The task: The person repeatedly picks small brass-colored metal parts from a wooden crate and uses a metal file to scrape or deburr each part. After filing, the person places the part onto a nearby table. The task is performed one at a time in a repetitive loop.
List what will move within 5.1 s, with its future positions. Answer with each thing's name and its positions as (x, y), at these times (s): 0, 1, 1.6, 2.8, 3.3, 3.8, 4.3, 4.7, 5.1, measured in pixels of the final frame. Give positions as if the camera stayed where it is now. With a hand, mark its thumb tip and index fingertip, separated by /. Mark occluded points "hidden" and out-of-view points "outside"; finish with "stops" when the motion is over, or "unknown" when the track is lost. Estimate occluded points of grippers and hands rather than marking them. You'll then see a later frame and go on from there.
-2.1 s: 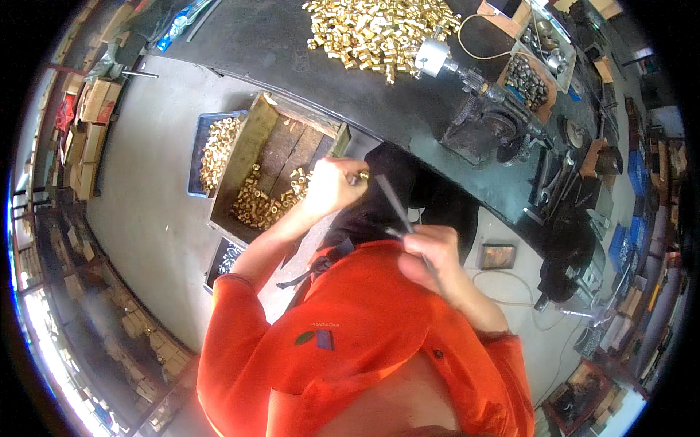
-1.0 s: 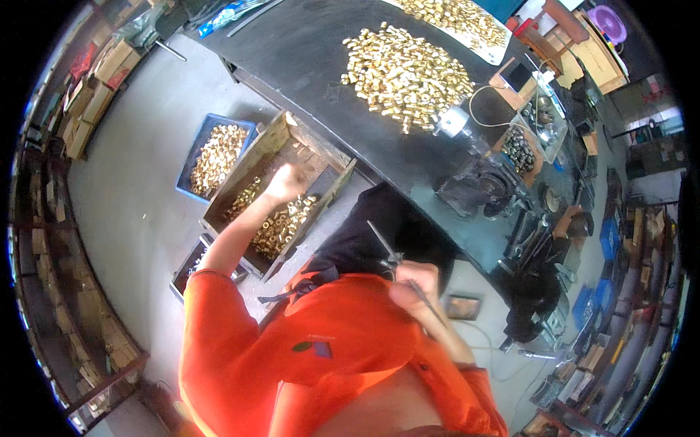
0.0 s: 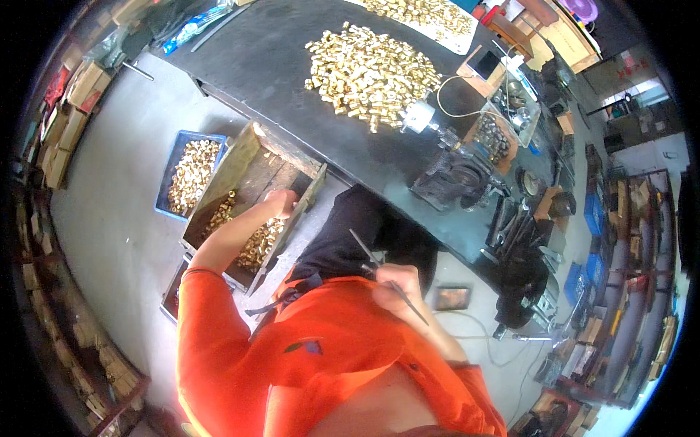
metal file: (387, 275) (387, 275) (382, 262) (389, 254) (389, 271) (391, 262) (396, 266) (387, 265) (390, 269)
small steel plug gauge: (370, 269) (370, 268) (362, 251) (377, 248) (373, 269) (372, 253) (380, 260) (369, 263) (373, 263)
small brass fitting: hidden hidden (343, 239) (365, 238) (340, 218) (355, 211) (362, 73) hidden hidden
left hand: (293, 210)/(292, 207) (292, 203)/(293, 197) (342, 248)/(345, 239) (371, 242)/(371, 239) (340, 223)/(343, 212) (353, 214)/(357, 207) (365, 82)/(365, 77) (271, 197)/(275, 193) (281, 206)/(277, 203)
right hand: (378, 287)/(392, 287) (378, 287)/(393, 286) (367, 279)/(385, 273) (377, 266)/(392, 267) (376, 294)/(398, 289) (375, 273)/(395, 274) (383, 278)/(402, 283) (380, 282)/(398, 285) (379, 285)/(398, 286)

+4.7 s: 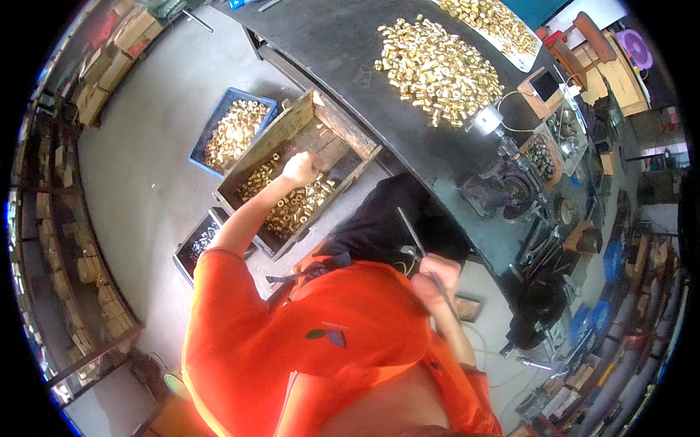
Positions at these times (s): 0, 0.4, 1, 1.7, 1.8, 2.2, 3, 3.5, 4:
metal file: (425, 257) (428, 262) (428, 258) (427, 253) (429, 253) (442, 269) (437, 257) (435, 263) (427, 258)
small steel plug gauge: (409, 251) (412, 252) (412, 246) (417, 240) (418, 240) (427, 262) (423, 246) (421, 250) (414, 250)
small brass fitting: hidden hidden (391, 218) (411, 234) (413, 231) (389, 205) (399, 199) (446, 56) hidden
left hand: (316, 167)/(321, 164) (324, 179)/(319, 175) (388, 201)/(391, 215) (411, 238)/(416, 232) (414, 239)/(420, 232) (388, 210)/(395, 202) (397, 203)/(402, 194) (449, 67)/(448, 55) (309, 179)/(313, 171)
right hand: (415, 273)/(431, 279) (414, 275)/(431, 281) (408, 270)/(429, 271) (410, 261)/(424, 262) (411, 259)/(426, 262) (429, 291)/(444, 291) (422, 268)/(441, 273) (425, 271)/(436, 277) (415, 274)/(432, 276)

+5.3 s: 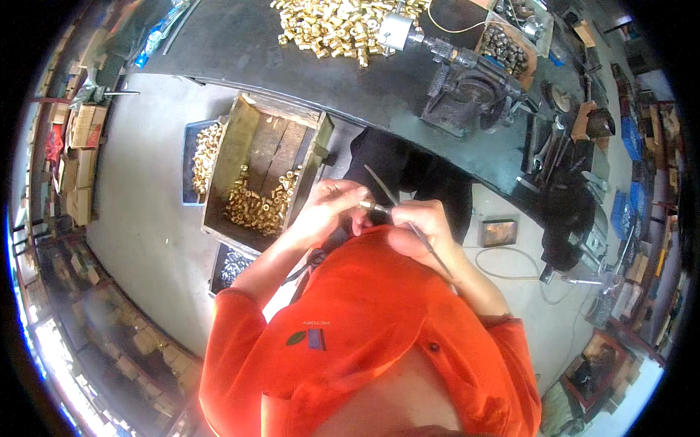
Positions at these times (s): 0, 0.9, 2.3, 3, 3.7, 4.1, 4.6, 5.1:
metal file: (408, 221) (413, 231) (415, 214) (406, 215) (410, 207) (411, 209) (426, 200) (408, 211)
small steel plug gauge: (382, 209) (392, 230) (393, 208) (387, 210) (384, 200) (391, 201) (405, 193) (379, 205)
small brass fitting: (366, 203) (354, 176) hidden (456, 10) stops
small brass fitting: hidden hidden hidden hidden (368, 193) (384, 199) (362, 167) (365, 169)
left hand: (362, 189)/(366, 205) (352, 183)/(354, 174) (282, 107)/(283, 100) (280, 172)/(282, 167) (369, 204)/(371, 188) (380, 207)/(387, 193) (373, 177)/(376, 172) (363, 176)/(367, 165)
right hand: (391, 236)/(410, 229) (399, 262)/(431, 249) (408, 230)/(427, 229) (399, 236)/(419, 231) (396, 227)/(417, 221) (395, 224)/(415, 218) (410, 221)/(433, 218) (384, 231)/(414, 222)

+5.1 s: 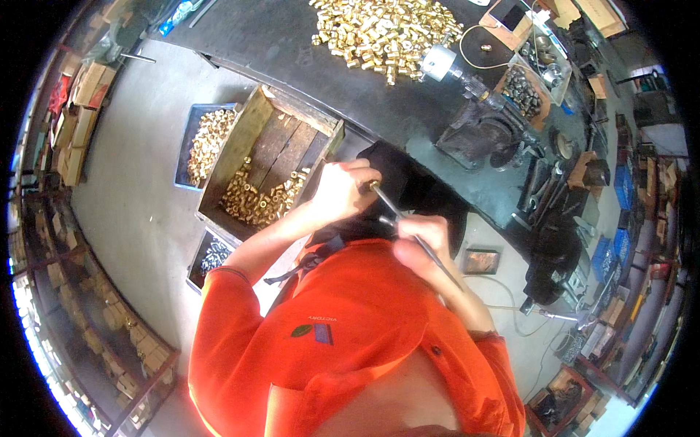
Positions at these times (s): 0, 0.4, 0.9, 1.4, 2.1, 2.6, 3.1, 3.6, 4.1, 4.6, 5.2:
metal file: (413, 232) (429, 223) (424, 233) (410, 229) (416, 234) (418, 227) (407, 229) (423, 227) (415, 238) (430, 229) (418, 232)
small steel plug gauge: (387, 222) (411, 218) (401, 224) (392, 225) (396, 228) (398, 221) (388, 220) (400, 213) (389, 230) (405, 223) (399, 225)
small brass fitting: (374, 185) (373, 146) (347, 53) hidden hidden hidden hidden hidden hidden hidden hidden
small brass fitting: hidden hidden hidden hidden hidden (354, 183) (378, 213) (379, 195) (364, 180) (368, 145) hidden
left hand: (371, 191)/(376, 181) (372, 149)/(376, 139) (350, 64)/(348, 47) (291, 176)/(294, 169) (292, 159)/(294, 157) (354, 186)/(359, 184) (375, 221)/(382, 209) (380, 204)/(384, 195) (363, 188)/(366, 177) (368, 152)/(371, 139) (328, 85)/(332, 74)
right hand: (390, 247)/(416, 242) (407, 242)/(432, 242) (412, 249)/(430, 251) (402, 252)/(422, 249) (404, 249)/(423, 250) (403, 245)/(423, 245) (391, 243)/(412, 239) (403, 241)/(423, 239) (394, 257)/(416, 251) (406, 247)/(431, 245) (409, 249)/(428, 249)

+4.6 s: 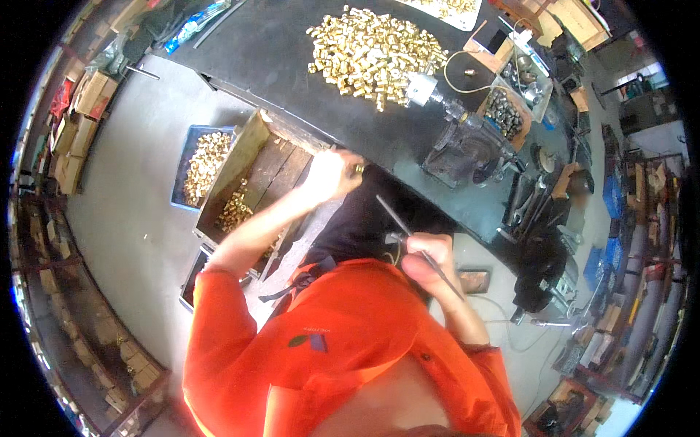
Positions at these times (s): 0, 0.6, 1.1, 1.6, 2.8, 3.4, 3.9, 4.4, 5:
metal file: (418, 244) (406, 247) (398, 245) (398, 248) (392, 239) (403, 259) (393, 245) (418, 253) (415, 250)
small steel plug gauge: (394, 238) (389, 241) (381, 240) (380, 243) (376, 230) (380, 254) (364, 225) (394, 243) (401, 246)
small brass fitting: hidden hidden hidden hidden (370, 226) (348, 204) (368, 215) (387, 44) hidden
left hand: (359, 174)/(362, 163) (322, 111)/(327, 101) (303, 196)/(306, 191) (297, 192)/(294, 187) (369, 224)/(372, 222) (347, 207)/(351, 198) (369, 224)/(373, 212) (402, 63)/(404, 50) (289, 205)/(293, 191)
right hand: (396, 260)/(419, 259) (399, 263)/(417, 262) (392, 265)/(407, 262) (391, 265)/(406, 262) (376, 253)/(396, 250) (387, 284)/(412, 275) (371, 246)/(388, 243) (410, 265)/(425, 268) (407, 268)/(425, 266)

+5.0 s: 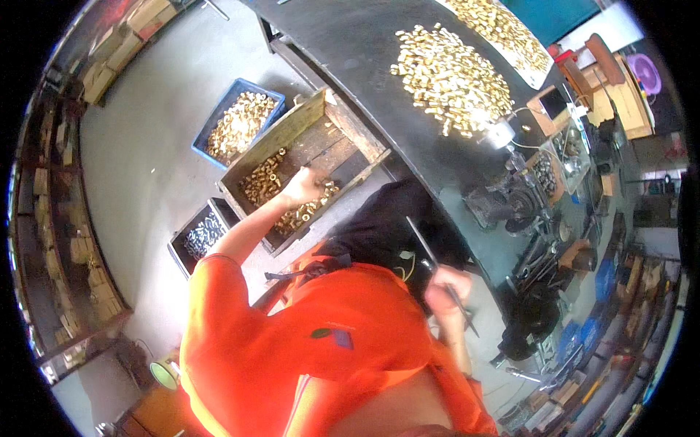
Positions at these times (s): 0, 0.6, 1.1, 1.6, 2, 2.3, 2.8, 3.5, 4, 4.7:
metal file: (440, 273) (439, 275) (431, 268) (425, 268) (427, 263) (449, 273) (426, 274) (438, 276) (436, 275) (432, 272)
small steel plug gauge: (428, 265) (426, 265) (417, 259) (410, 253) (416, 250) (436, 266) (405, 251) (423, 261) (421, 264) (416, 261)
small brass fitting: hidden hidden hidden (401, 245) (411, 243) (395, 210) (400, 224) hidden hidden hidden
left hand: (322, 189)/(330, 177) (325, 184)/(323, 179) (350, 175)/(353, 170) (404, 234)/(398, 249) (409, 252)/(416, 243) (397, 215)/(402, 210) (396, 228)/(405, 221) (469, 113)/(470, 103) (339, 141)/(343, 133) (315, 189)/(317, 183)
right hand: (428, 287)/(443, 291) (424, 288)/(442, 291) (417, 283)/(435, 285) (408, 279)/(425, 279) (409, 272)/(426, 273) (433, 289)/(446, 293) (404, 275)/(423, 276) (424, 282)/(438, 288) stops

